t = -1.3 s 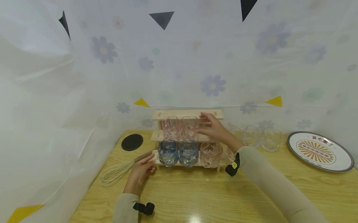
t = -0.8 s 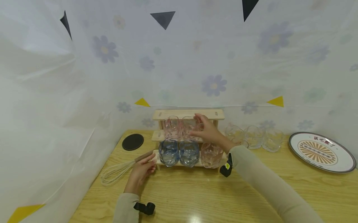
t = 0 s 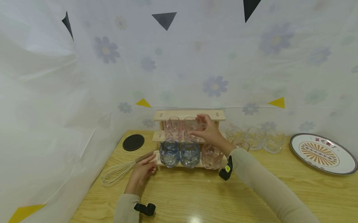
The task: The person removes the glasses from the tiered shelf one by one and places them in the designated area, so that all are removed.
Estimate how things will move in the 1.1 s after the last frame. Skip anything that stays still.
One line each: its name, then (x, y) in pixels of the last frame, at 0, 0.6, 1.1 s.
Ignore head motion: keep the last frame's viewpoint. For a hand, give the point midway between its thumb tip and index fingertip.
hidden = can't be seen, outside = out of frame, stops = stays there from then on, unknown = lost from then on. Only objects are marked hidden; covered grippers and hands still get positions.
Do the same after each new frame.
pink glass tumbler: (192, 128) (203, 125) (221, 122)
right hand: (195, 123) (206, 119) (226, 113)

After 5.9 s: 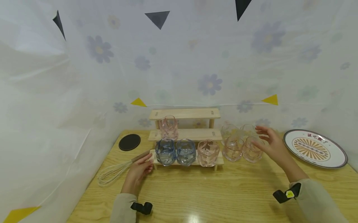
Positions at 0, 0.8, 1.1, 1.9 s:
right hand: (256, 134) (212, 125) (200, 124) (173, 120)

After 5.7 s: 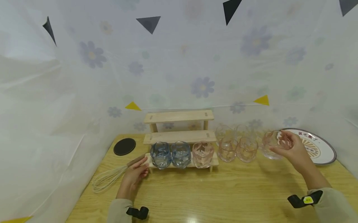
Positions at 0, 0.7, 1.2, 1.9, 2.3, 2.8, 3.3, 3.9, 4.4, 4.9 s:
pink glass tumbler: (274, 145) (268, 151) stops
right hand: (278, 138) (272, 146) (269, 149) (273, 145) (280, 141) (270, 139) (244, 146) (221, 150) (209, 150) (205, 149)

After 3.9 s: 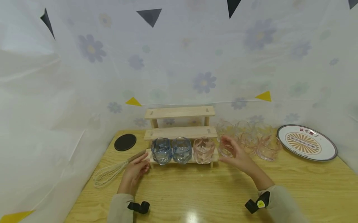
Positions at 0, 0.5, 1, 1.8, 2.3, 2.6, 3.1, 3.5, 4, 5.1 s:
pink glass tumbler: (204, 151) (204, 151) (204, 151) (205, 150) (215, 152) (226, 156) (233, 159) stops
right hand: (222, 147) (210, 146) (205, 146) (205, 145) (217, 148) (227, 151) (237, 154) stops

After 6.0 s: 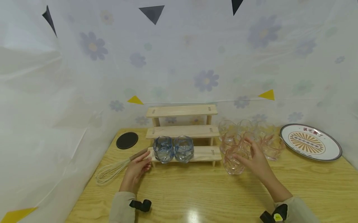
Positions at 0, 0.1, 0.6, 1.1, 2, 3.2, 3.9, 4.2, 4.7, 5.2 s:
blue glass tumbler: (184, 149) (184, 149) (184, 149) (184, 149) (184, 148) (198, 151) (236, 142) (256, 144) (268, 154) (265, 158)
right hand: (241, 145) (238, 144) (213, 141) (199, 144) (186, 145) (198, 147) (240, 137) (260, 139) (272, 149) (268, 154)

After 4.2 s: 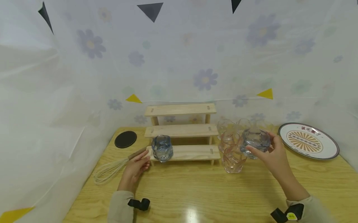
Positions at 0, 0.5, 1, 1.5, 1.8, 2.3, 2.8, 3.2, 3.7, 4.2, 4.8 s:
blue glass tumbler: (255, 143) (267, 153) (264, 157) (260, 159) stops
right hand: (259, 138) (271, 148) (267, 153) (262, 157) (263, 157) (264, 157) (269, 152) (268, 143) (237, 140) (196, 141) (170, 144)

